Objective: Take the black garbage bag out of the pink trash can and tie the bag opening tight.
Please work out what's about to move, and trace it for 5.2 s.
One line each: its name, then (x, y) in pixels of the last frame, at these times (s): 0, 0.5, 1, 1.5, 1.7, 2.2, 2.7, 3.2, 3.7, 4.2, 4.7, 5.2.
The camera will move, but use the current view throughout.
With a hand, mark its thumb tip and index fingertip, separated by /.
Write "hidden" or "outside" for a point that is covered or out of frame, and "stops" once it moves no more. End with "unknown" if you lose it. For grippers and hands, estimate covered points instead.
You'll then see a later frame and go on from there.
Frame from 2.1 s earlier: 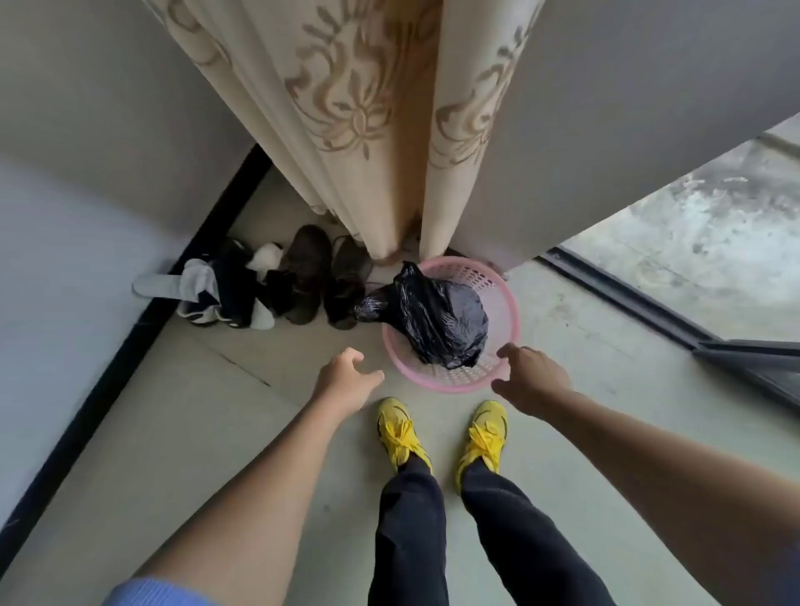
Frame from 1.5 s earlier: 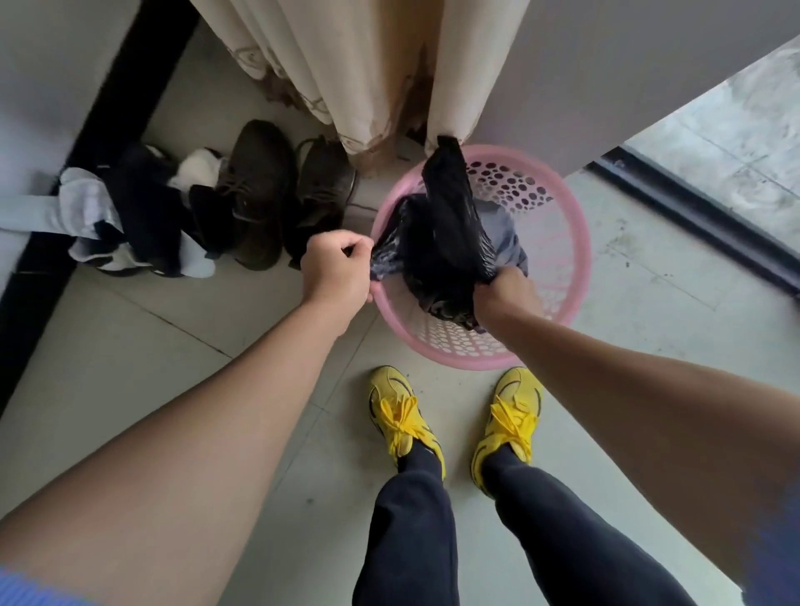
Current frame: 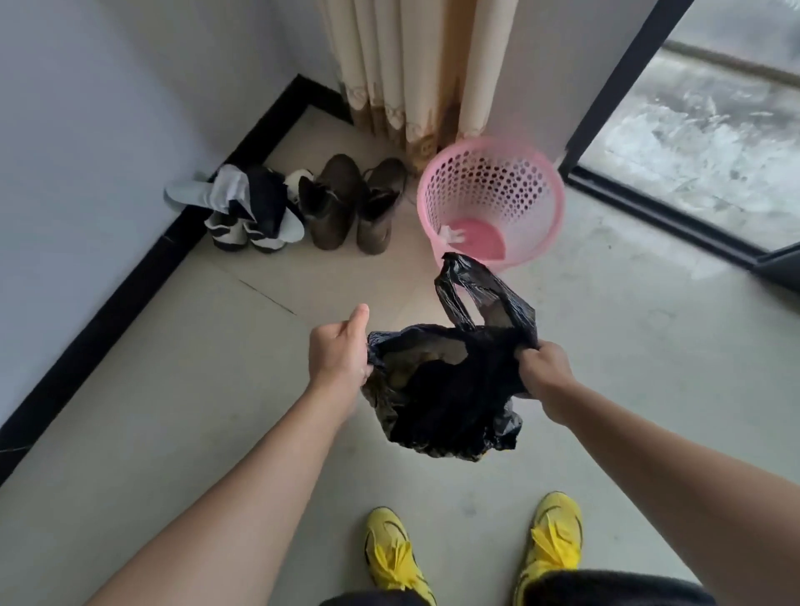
black garbage bag: (444, 390) (449, 377) (453, 386) (437, 374) (433, 370) (434, 363) (439, 370) (437, 371) (438, 371) (440, 372) (443, 367) (448, 379)
left hand: (361, 304)/(353, 339) (379, 304)/(383, 293) (432, 364)/(425, 346) (381, 331)/(386, 331) (385, 328)/(387, 332) (399, 336)/(403, 335) (407, 334)/(406, 341) (415, 326)/(413, 328) (405, 324)/(416, 336) (397, 319)/(403, 339) (412, 322)/(417, 333) (421, 338)/(420, 333)
right hand: (521, 356)/(507, 359) (505, 314)/(498, 312) (496, 316)/(518, 301) (464, 358)/(482, 316) (491, 329)/(493, 349) (449, 348)/(466, 319) (463, 339)/(465, 339) (438, 335)/(441, 332) (462, 321)/(457, 321) (475, 301)/(479, 311) (467, 302)/(458, 310) (441, 321)/(439, 318)

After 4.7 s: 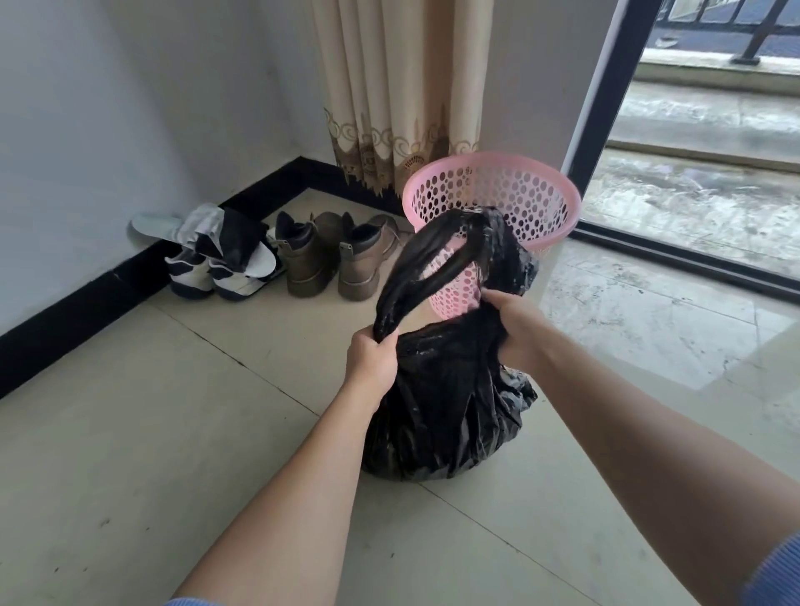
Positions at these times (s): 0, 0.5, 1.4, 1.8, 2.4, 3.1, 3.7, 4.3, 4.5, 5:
black garbage bag: (444, 400) (452, 421) (448, 410) (449, 415) (445, 411) (443, 404) (444, 414) (444, 405) (441, 406) (439, 418)
left hand: (393, 319)/(400, 337) (408, 354)/(407, 352) (440, 359)/(435, 355) (429, 338)/(428, 352) (419, 320)/(429, 344) (372, 305)/(367, 304) (399, 337)/(369, 377) (411, 357)/(399, 377) (407, 359)/(398, 377) (409, 365)/(394, 384)
right hand: (472, 294)/(460, 303) (434, 294)/(433, 322) (465, 314)/(471, 313) (468, 303)/(472, 312) (455, 315)/(466, 319) (475, 290)/(453, 303) (561, 313)/(566, 318) (507, 322)/(513, 349) (507, 315)/(500, 341) (451, 303)/(443, 326)

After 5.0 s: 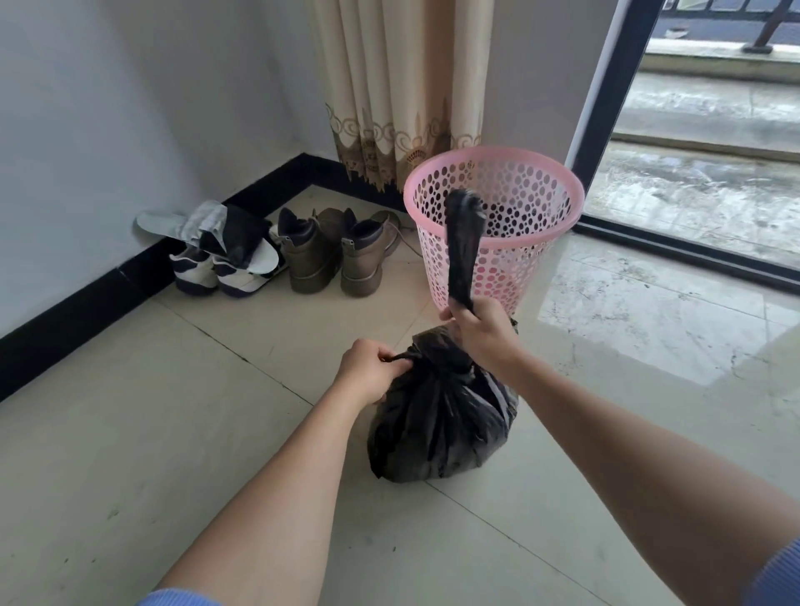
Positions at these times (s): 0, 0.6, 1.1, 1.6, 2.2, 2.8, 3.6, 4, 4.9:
black garbage bag: (440, 412) (444, 424) (439, 422) (446, 424) (438, 418) (431, 428) (455, 434) (457, 450) (446, 442)
left hand: (410, 360)/(394, 378) (406, 271)/(404, 270) (363, 304)/(361, 297) (442, 381)/(440, 364) (446, 369)/(436, 372) (396, 348)/(400, 356) (462, 365)/(465, 351) (455, 385)/(477, 369) (426, 375)/(428, 363)
right hand: (452, 297)/(444, 320) (412, 353)/(444, 360) (442, 321)/(446, 348) (466, 324)/(466, 344) (476, 337)/(471, 338) (486, 322)/(488, 342) (514, 340)/(514, 349) (509, 329)/(503, 339) (487, 334)/(488, 340)

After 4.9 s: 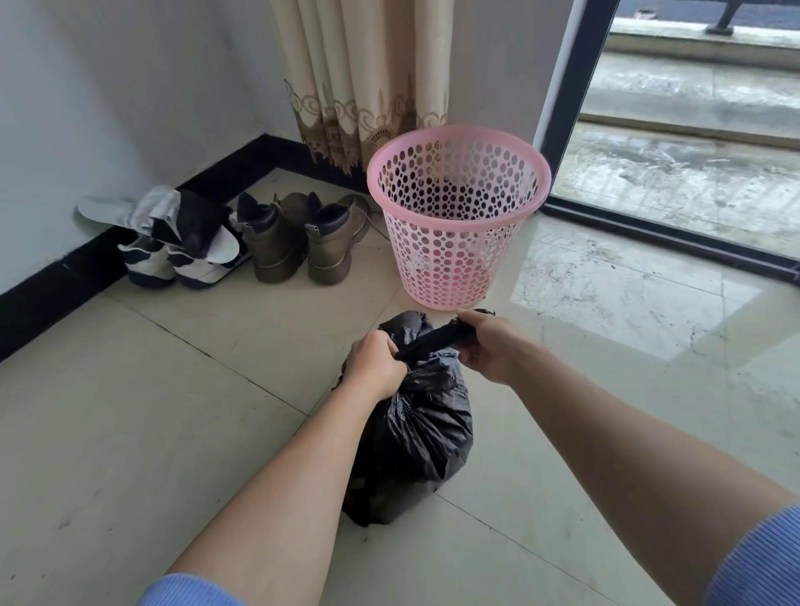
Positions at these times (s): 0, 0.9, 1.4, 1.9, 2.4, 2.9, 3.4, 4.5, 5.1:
black garbage bag: (415, 431) (414, 419) (423, 443) (402, 424) (393, 418) (396, 411) (395, 408) (405, 411) (404, 412)
left hand: (394, 364)/(396, 352) (396, 321)/(428, 322) (436, 373)/(430, 362) (386, 358)/(391, 340) (347, 354)/(360, 349) (390, 351)/(389, 337) (387, 349)/(386, 343) (333, 333)/(332, 331) (303, 430)/(313, 428)
right hand: (455, 320)/(456, 327) (480, 305)/(476, 309) (465, 290)/(460, 300) (425, 289)/(416, 311) (399, 330)/(398, 347) (434, 315)/(426, 335) (439, 318)/(438, 331) (444, 327)/(442, 307) (430, 438)/(448, 406)

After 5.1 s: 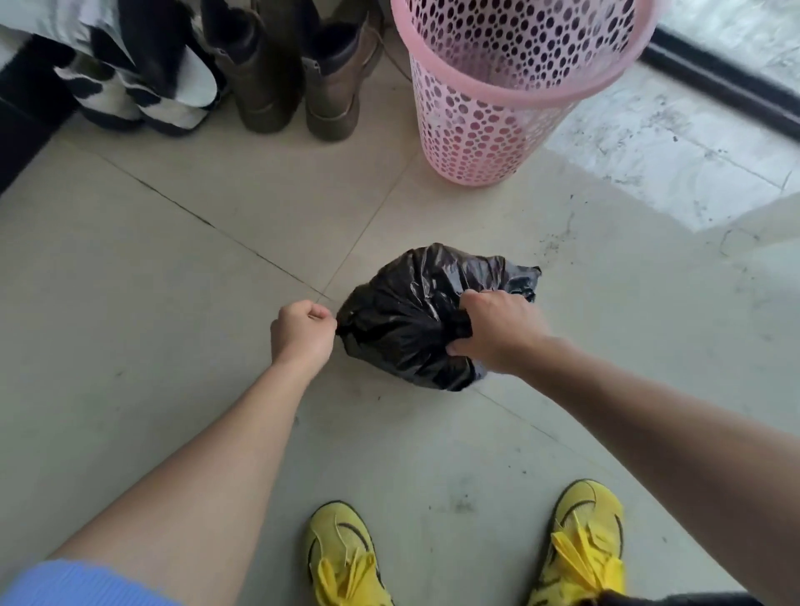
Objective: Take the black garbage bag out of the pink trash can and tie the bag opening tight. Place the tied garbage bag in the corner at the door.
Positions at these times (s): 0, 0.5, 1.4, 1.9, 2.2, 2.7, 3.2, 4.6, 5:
black garbage bag: (422, 316) outside hidden hidden hidden hidden hidden hidden hidden
left hand: (322, 323)/(333, 323) (427, 497)/(441, 550) unknown
right hand: (446, 343)/(467, 314) outside unknown

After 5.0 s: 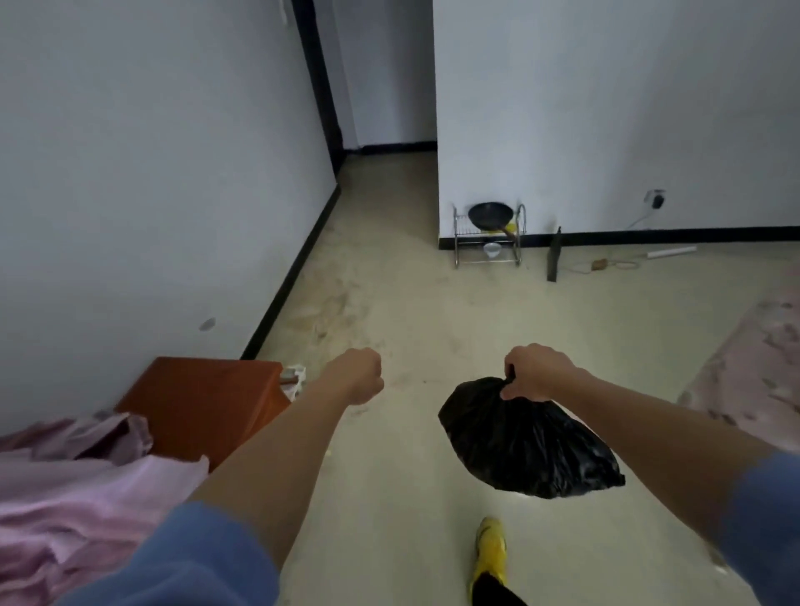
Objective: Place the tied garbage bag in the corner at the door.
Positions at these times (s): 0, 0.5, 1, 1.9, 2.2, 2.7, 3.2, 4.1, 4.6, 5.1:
black garbage bag: (525, 444) (453, 284) (418, 219) (389, 165) (383, 152) (373, 147) (360, 163) (352, 202) stops
left hand: (379, 378)/(375, 372) (354, 247)/(352, 251) (345, 165)/(343, 168) (338, 128)/(337, 131) (333, 112)/(333, 113) (332, 112)/(333, 115) (333, 132)/(333, 135) (340, 177)/(340, 180) (337, 137)/(338, 140) (326, 111)/(326, 115)
right hand: (500, 395)/(511, 381) (430, 233)/(437, 227) (398, 165)/(404, 164) (376, 125)/(379, 123) (367, 112)/(371, 112) (358, 112)/(363, 112) (350, 130)/(354, 131) (348, 174)/(350, 176) (349, 138)/(350, 141) (331, 111)/(330, 114)

